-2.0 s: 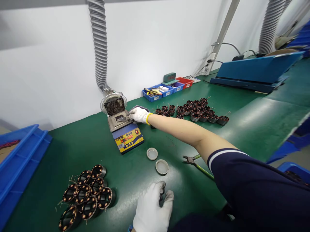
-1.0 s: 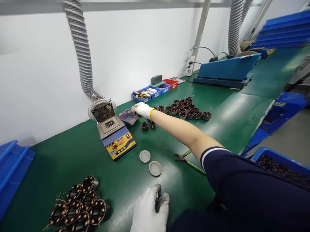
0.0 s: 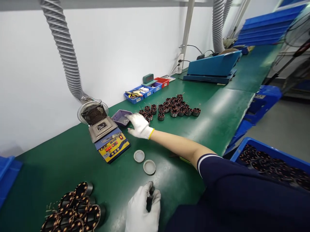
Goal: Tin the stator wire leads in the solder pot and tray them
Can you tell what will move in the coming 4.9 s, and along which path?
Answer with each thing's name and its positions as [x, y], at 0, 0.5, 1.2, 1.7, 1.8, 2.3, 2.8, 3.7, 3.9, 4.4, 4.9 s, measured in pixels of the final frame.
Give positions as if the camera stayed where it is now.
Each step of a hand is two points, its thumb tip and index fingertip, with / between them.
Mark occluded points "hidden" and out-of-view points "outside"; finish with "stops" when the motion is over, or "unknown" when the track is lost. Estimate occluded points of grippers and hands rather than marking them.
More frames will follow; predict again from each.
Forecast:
copper-wound stator: [134, 144] [133, 154] [120, 213] [121, 206] [129, 204] [139, 191] [146, 187] [154, 195] [156, 190] [151, 158] [140, 153]
left hand: [154, 191]/[154, 185] [122, 179]/[131, 173] [94, 197]/[109, 203] unknown
right hand: [127, 130]/[124, 118] [136, 156]/[125, 143] [119, 198]/[123, 198] [121, 197]/[124, 194] [125, 195]/[129, 192] [143, 196]/[135, 176] [154, 191]/[139, 170] [157, 198]/[142, 181] [159, 195]/[148, 181] [153, 165]/[144, 154] [143, 158]/[137, 149]

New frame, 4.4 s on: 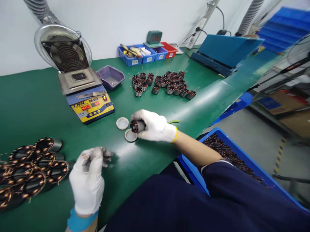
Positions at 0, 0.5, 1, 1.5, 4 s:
copper-wound stator: [138, 126] [127, 119] [126, 114] hidden hidden
left hand: [105, 149]/[107, 152] [140, 159]/[135, 156] [140, 161]/[135, 155] [129, 150]/[127, 144] [129, 149]/[123, 143]
right hand: [138, 133]/[130, 120] [128, 125]/[122, 115] [126, 117]/[121, 112] unknown

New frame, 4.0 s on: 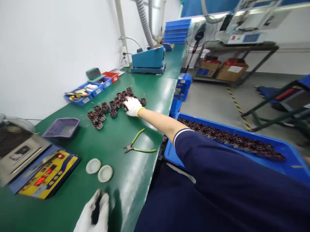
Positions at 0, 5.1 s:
left hand: [104, 194]/[99, 191] [69, 210]/[81, 202]
right hand: [127, 112]/[124, 103] [98, 221]/[92, 214]

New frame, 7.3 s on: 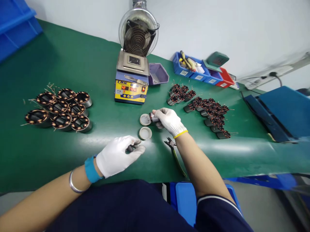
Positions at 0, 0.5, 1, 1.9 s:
copper-wound stator: [154, 117] [155, 116] [149, 44] [133, 87]
left hand: [142, 146]/[139, 147] [144, 152]/[141, 149] [137, 138]/[137, 137] [122, 126]/[120, 121]
right hand: [151, 109]/[155, 114] [151, 119]/[155, 108] [145, 50]/[150, 38] [128, 85]/[132, 76]

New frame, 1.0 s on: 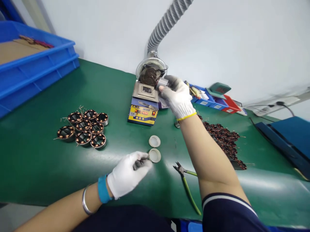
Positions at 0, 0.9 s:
copper-wound stator: [162, 84] [149, 115]
left hand: [149, 161]/[148, 159] [137, 147]/[135, 143]
right hand: [159, 88]/[163, 79] [145, 114]/[148, 106]

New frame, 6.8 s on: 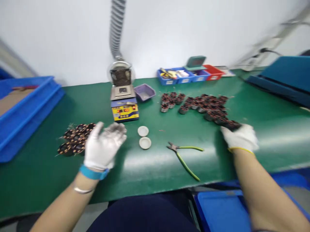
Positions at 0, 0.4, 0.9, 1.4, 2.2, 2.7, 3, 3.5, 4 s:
copper-wound stator: [232, 127] [181, 137] [121, 154] [119, 153] [112, 161] [121, 155] [124, 152] [132, 155] [137, 152]
left hand: [111, 124]/[121, 125] [121, 135]/[127, 136] [117, 138]/[127, 149] [116, 139]/[126, 149] unknown
right hand: [218, 126]/[231, 128] [179, 139]/[183, 137] [126, 145]/[127, 137] [128, 143]/[130, 148] [118, 147]/[123, 150] [119, 149]/[127, 152] [142, 144]/[140, 140] [134, 158]/[127, 144] [139, 154]/[133, 142]

